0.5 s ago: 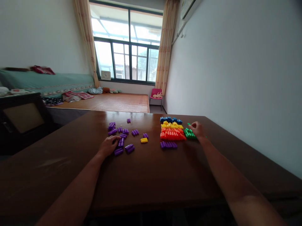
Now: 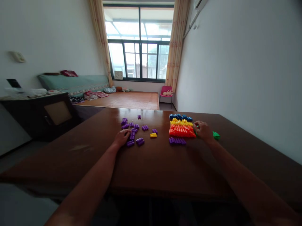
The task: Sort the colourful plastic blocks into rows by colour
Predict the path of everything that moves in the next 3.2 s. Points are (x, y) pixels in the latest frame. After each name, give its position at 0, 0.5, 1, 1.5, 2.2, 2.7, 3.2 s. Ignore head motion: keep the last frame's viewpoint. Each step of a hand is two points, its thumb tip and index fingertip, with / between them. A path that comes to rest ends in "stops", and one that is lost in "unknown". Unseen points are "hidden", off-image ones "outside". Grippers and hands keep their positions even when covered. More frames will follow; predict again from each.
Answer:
purple plastic block: (140, 142) (140, 142) (141, 142) (141, 142) (151, 151) (192, 146) (188, 141)
purple plastic block: (131, 143) hidden hidden hidden hidden (152, 143) (161, 140)
left hand: (129, 133)/(131, 132) (145, 143)/(147, 141) (143, 143)/(148, 141) (139, 137)/(142, 134) (138, 143)/(138, 142) (151, 147)/(154, 141) (160, 142)/(160, 137)
right hand: (193, 126)/(193, 127) (155, 138)/(151, 136) (155, 139)/(153, 135) (178, 120)/(180, 120) (155, 156)/(149, 150) (196, 151)/(192, 144) (191, 145)/(189, 139)

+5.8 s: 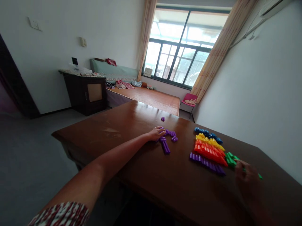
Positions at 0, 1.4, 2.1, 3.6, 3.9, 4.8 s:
purple plastic block: (175, 139) (176, 140) (173, 143) (177, 152) (176, 150) (173, 151)
left hand: (165, 133)/(166, 133) (166, 140)/(166, 135) (165, 142)/(165, 136) (165, 152)/(172, 149) (163, 145)/(168, 143) (165, 153)/(170, 148)
right hand: (239, 165)/(235, 161) (169, 131)/(168, 132) (173, 148)/(173, 143) (176, 154)/(175, 147) (182, 156)/(177, 144) (175, 155)/(172, 148)

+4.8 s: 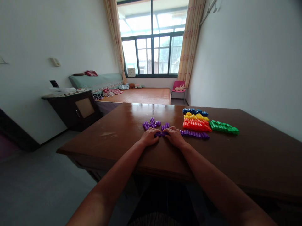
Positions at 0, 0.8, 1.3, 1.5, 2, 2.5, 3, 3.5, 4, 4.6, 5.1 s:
purple plastic block: (164, 134) (169, 133) (172, 132) (198, 125) (195, 132) hidden hidden hidden hidden hidden hidden
purple plastic block: (159, 134) (164, 134) (163, 134) (170, 128) (182, 130) (181, 131) hidden hidden hidden hidden hidden
purple plastic block: hidden hidden hidden hidden (164, 127) (164, 127) (164, 127) (164, 127) (165, 130) (165, 134) (165, 134)
left hand: (157, 137)/(161, 132) (162, 137)/(163, 135) (162, 137)/(163, 134) (170, 132)/(172, 129) (183, 134)/(184, 130) (179, 135)/(183, 130) (178, 133)/(182, 129) (159, 137)/(161, 133) stops
right hand: (166, 136)/(162, 132) (170, 135)/(167, 132) (175, 134)/(172, 131) (194, 128)/(193, 125) (194, 134)/(192, 128) (205, 132)/(204, 132) (211, 128)/(209, 127) (183, 132)/(179, 128) (164, 132)/(161, 132) (166, 135)/(163, 131) (167, 136)/(164, 131)

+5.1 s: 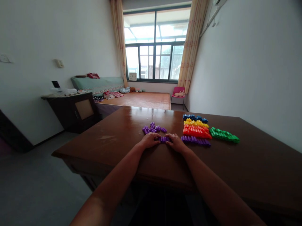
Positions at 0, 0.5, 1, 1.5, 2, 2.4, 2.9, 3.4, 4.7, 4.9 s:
purple plastic block: (160, 139) (171, 136) (189, 135) (188, 135) hidden hidden hidden hidden hidden hidden
purple plastic block: (166, 139) (187, 131) (197, 138) (199, 138) hidden hidden hidden hidden hidden hidden
purple plastic block: hidden hidden (164, 130) (164, 130) (164, 130) (161, 132) (164, 135) (165, 135) (163, 138) (162, 137)
left hand: (159, 142)/(161, 137) (170, 138)/(173, 134) (189, 139)/(191, 135) (188, 137)/(189, 131) (150, 129)/(147, 126) (151, 133)/(155, 129) (154, 136)/(152, 133) (151, 138)/(155, 134) (159, 141)/(159, 135) (159, 141)/(159, 135)
right hand: (167, 142)/(165, 137) (189, 136)/(186, 132) (202, 141)/(199, 136) (205, 138)/(202, 134) (199, 138)/(195, 134) (163, 135)/(160, 131) (163, 138)/(161, 135) (165, 138)/(163, 134) (165, 141)/(163, 136) (164, 141)/(163, 136)

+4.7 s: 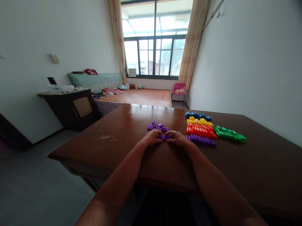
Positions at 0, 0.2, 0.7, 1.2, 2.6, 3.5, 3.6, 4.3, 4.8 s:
purple plastic block: (166, 137) (165, 136) (205, 129) (217, 141) hidden hidden hidden hidden hidden
purple plastic block: (160, 136) (159, 135) (163, 135) (184, 134) hidden hidden hidden hidden hidden
left hand: (161, 141)/(162, 134) (162, 140)/(162, 134) (163, 139)/(163, 132) (183, 137)/(184, 130) (161, 135)/(161, 129) (162, 134)/(164, 131) (162, 133)/(164, 130) (163, 138)/(165, 128) (162, 137)/(165, 130)
right hand: (168, 141)/(166, 135) (167, 140)/(166, 135) (202, 135)/(202, 129) (219, 145)/(216, 137) (194, 135)/(189, 130) (175, 132)/(169, 129) (174, 131)/(169, 128) (166, 138)/(165, 131) (165, 138)/(166, 131)

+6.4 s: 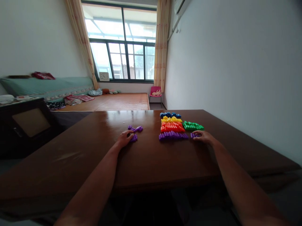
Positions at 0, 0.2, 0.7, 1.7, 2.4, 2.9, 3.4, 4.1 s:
purple plastic block: (134, 139) (134, 138) (134, 138) (137, 142) (148, 145) (183, 133) (185, 133) hidden
purple plastic block: hidden hidden hidden (134, 139) (137, 139) (160, 130) (178, 131) hidden
left hand: (134, 135)/(134, 133) (133, 135)/(133, 133) (134, 134)/(134, 132) (137, 141)/(141, 137) (138, 143)/(139, 137) (161, 133)/(162, 128) (179, 135)/(179, 130) (159, 124)/(158, 123)
right hand: (193, 138)/(192, 134) (191, 139)/(191, 134) (183, 136)/(183, 129) (144, 140)/(144, 139) (149, 149)/(145, 144) (182, 135)/(180, 130) (182, 136)/(180, 129) unknown

